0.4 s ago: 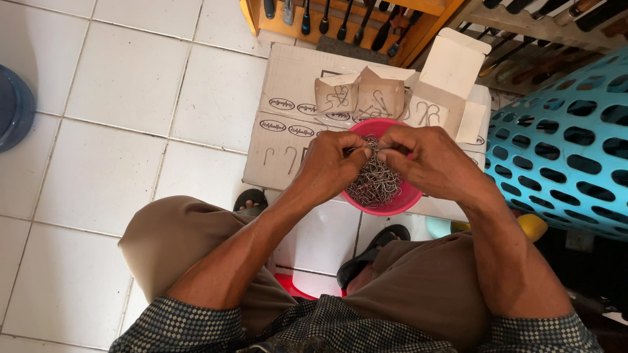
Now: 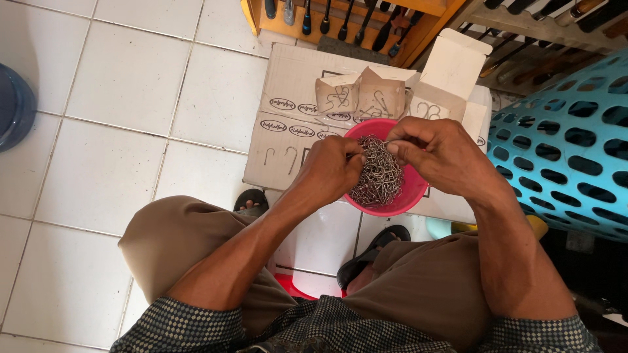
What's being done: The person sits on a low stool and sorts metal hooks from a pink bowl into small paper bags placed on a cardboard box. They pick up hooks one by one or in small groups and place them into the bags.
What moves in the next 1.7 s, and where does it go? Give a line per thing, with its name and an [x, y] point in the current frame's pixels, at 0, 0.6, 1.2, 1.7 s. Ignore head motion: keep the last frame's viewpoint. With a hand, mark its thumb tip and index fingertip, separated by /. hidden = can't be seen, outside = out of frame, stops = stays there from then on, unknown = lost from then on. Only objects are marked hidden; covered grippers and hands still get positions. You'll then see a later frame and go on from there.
small metal hook: [386, 143] [380, 121] [375, 98] [375, 98]
small metal hook: [363, 153] [335, 108] [315, 101] [319, 99]
left hand: [359, 159]/[368, 160] [327, 112]/[344, 104] [313, 105]/[325, 89] [318, 104]/[328, 88]
right hand: [390, 146]/[383, 148] [362, 100]/[357, 99] [367, 135]/[365, 142] [348, 173]/[348, 169]

